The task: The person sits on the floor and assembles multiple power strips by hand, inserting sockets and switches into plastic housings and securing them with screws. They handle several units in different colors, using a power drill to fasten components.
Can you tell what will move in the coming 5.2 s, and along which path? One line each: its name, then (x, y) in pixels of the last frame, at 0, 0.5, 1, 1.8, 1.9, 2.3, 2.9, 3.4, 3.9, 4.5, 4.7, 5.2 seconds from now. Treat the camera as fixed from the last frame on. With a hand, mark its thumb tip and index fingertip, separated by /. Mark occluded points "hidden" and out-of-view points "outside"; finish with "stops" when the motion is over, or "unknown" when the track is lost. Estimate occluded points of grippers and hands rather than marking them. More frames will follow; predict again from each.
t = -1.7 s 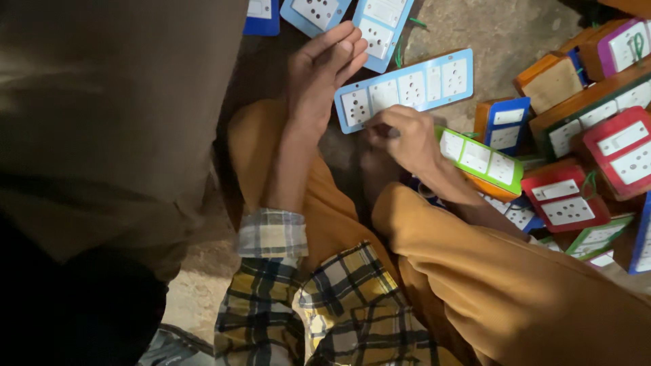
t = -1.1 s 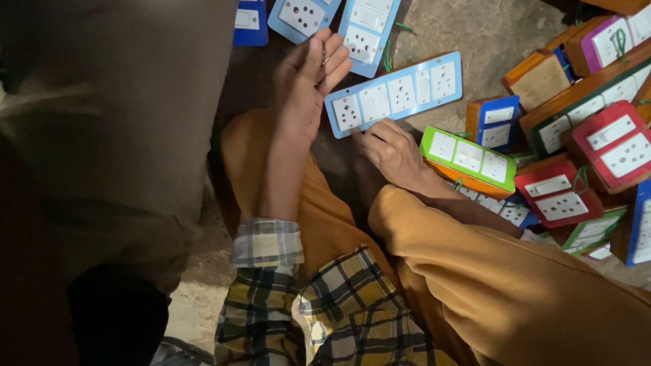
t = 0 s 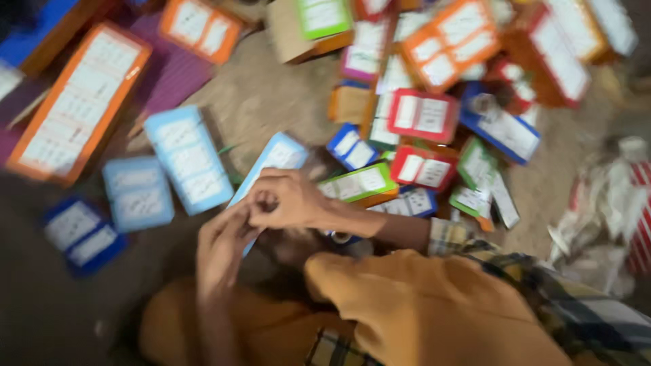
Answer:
long light-blue five-module switchboard: (264, 186) (264, 186) (264, 186) (264, 186) (264, 186) (264, 186) (264, 186) (264, 186) (264, 186) (255, 198) (259, 190) (259, 199)
handful of small metal screws: (196, 214) (200, 217) (211, 217) (226, 217) (227, 219) (206, 216) (184, 222) (168, 227) (167, 229) hidden hidden hidden
left hand: (241, 210)/(253, 201) (199, 217)/(195, 197) (194, 216)/(198, 214) (224, 207)/(231, 208) (225, 208)/(234, 209) (191, 203)/(206, 199) (161, 215)/(173, 201) (152, 213)/(166, 205) (148, 214)/(162, 206) (227, 214)/(218, 212) (262, 226)/(254, 223) outside
right hand: (257, 211)/(257, 202) (302, 165)/(307, 159) (295, 172)/(299, 166) (243, 213)/(234, 205) (233, 220)/(223, 211) (231, 213)/(225, 206) (237, 227)/(235, 221) (236, 238)/(235, 228) (225, 218)/(222, 208) (260, 156)/(255, 151) (273, 147)/(268, 142) (274, 145)/(270, 139)

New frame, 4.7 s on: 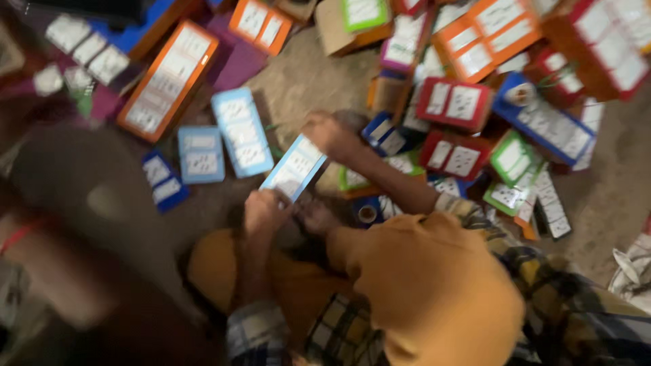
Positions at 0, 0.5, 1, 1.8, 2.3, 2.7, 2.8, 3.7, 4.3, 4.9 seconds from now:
long light-blue five-module switchboard: (295, 170) (289, 171) (291, 171) (257, 152) (291, 148) (294, 148) (297, 147) (234, 133) (148, 140) (164, 125)
left hand: (295, 202)/(288, 199) outside (225, 158)/(237, 155) outside outside outside outside (195, 198)/(185, 192) (207, 200)/(192, 188) (203, 190)/(197, 182)
right hand: (311, 132)/(306, 127) (312, 129)/(308, 123) (310, 164)/(293, 145) (286, 154)/(253, 131) (321, 151)/(296, 122) (323, 154)/(298, 120) (325, 153)/(301, 119) (256, 148)/(242, 111) (203, 152)/(183, 102) (193, 147)/(179, 102)

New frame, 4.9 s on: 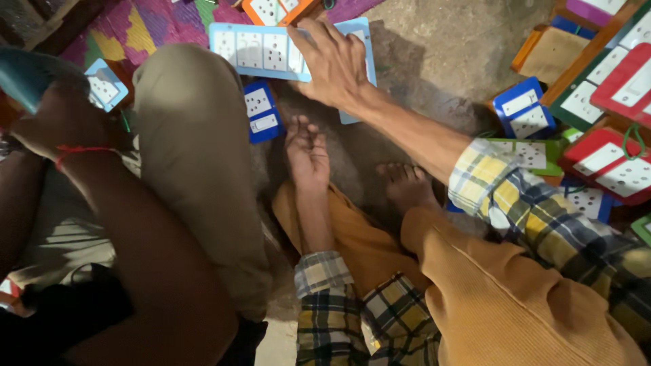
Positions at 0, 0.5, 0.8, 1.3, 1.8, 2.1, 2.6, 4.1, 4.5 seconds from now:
long light-blue five-module switchboard: (273, 53) (229, 25) (200, 18) (196, 14) stops
light-blue three-module switchboard: (356, 70) (356, 70) (356, 70) (359, 74) (309, 77) (318, 68) stops
dark-blue switchboard with bulb holder: hidden hidden hidden hidden hidden hidden outside (392, 111) (392, 111)
handful of small metal screws: (309, 146) hidden hidden hidden hidden (286, 158) (302, 142) hidden hidden
left hand: (295, 126)/(291, 117) (303, 131)/(301, 121) (4, 58)/outside (302, 140)/(294, 131) (278, 151)/(263, 140) (280, 147)/(263, 137) (110, 122)/(88, 104) (88, 77)/(85, 46) (108, 99)/(103, 71)
right hand: (296, 80)/(292, 26) (257, 25)/outside (233, 13)/outside (334, 76)/(362, 11) (318, 92)/(294, 57) (379, 177)/(379, 165) outside outside outside

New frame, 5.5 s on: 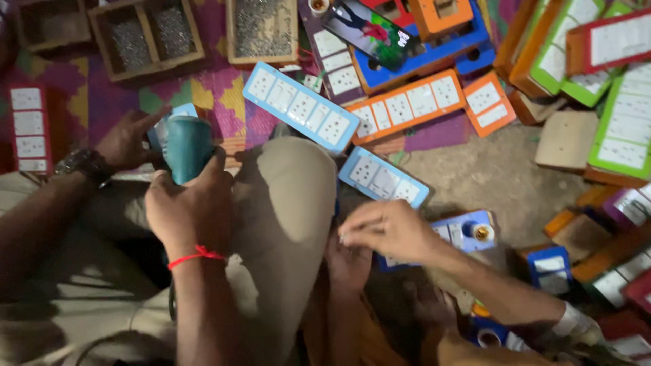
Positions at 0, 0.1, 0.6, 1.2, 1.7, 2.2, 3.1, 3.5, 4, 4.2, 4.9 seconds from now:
dark-blue switchboard with bulb holder: (437, 241) (437, 241) (437, 241) (437, 241) (437, 241) (440, 240) (440, 245) (441, 246) (440, 244) (446, 259) (445, 270)
left hand: (224, 151)/(209, 164) (269, 171)/(269, 178) (369, 244)/(385, 243) (223, 157)/(198, 154) (222, 160)/(188, 160) (222, 160)/(193, 159) (224, 171)/(194, 160) (274, 196)/(247, 179) (394, 276)/(382, 257) (391, 279)/(386, 272) (390, 290)/(384, 278)
right hand: (350, 237)/(345, 232) (356, 257)/(350, 250) (400, 284)/(384, 274) (427, 282)/(424, 274) (494, 208)/(492, 204) (493, 212)/(494, 209) (504, 224)/(503, 221) (505, 226)/(502, 226) (517, 240)/(510, 239) (527, 271)/(524, 268) (471, 312)/(471, 309)

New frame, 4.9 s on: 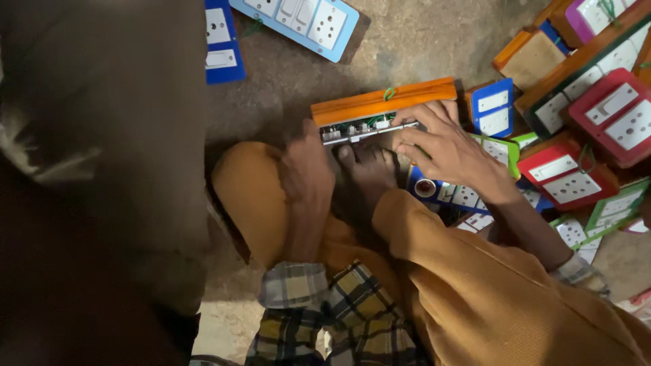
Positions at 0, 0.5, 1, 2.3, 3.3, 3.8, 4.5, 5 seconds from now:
dark-blue switchboard with bulb holder: (382, 121) (380, 117) (368, 86) (365, 89) (367, 93) (367, 91) (366, 91) (376, 90)
left hand: (319, 146)/(311, 134) (325, 140)/(310, 134) (346, 112)/(316, 76) (338, 82)/(338, 103) (309, 125)/(309, 129) (313, 120)/(314, 124) (319, 126)/(310, 121) (286, 59)/(322, 58)
right hand: (401, 152)/(402, 149) (428, 124)/(429, 119) (426, 97)/(427, 87) (433, 85)/(431, 80) (418, 51)/(418, 46) (414, 50)/(412, 42) (404, 49)/(407, 37) (351, 96)/(345, 80)

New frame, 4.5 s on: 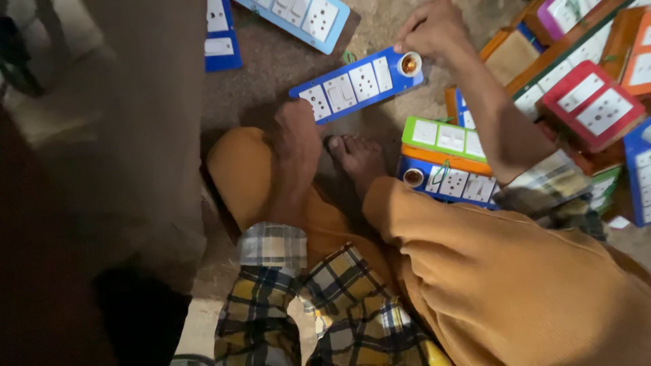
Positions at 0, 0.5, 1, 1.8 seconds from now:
handful of small metal screws: hidden (300, 85) (315, 80) hidden
left hand: (311, 119)/(303, 115) (281, 49)/(315, 50) (314, 46)/(343, 48) (283, 30)/(303, 33)
right hand: (393, 45)/(395, 34) (343, 82)/(337, 67) (339, 80)/(336, 70) (339, 97)/(338, 93)

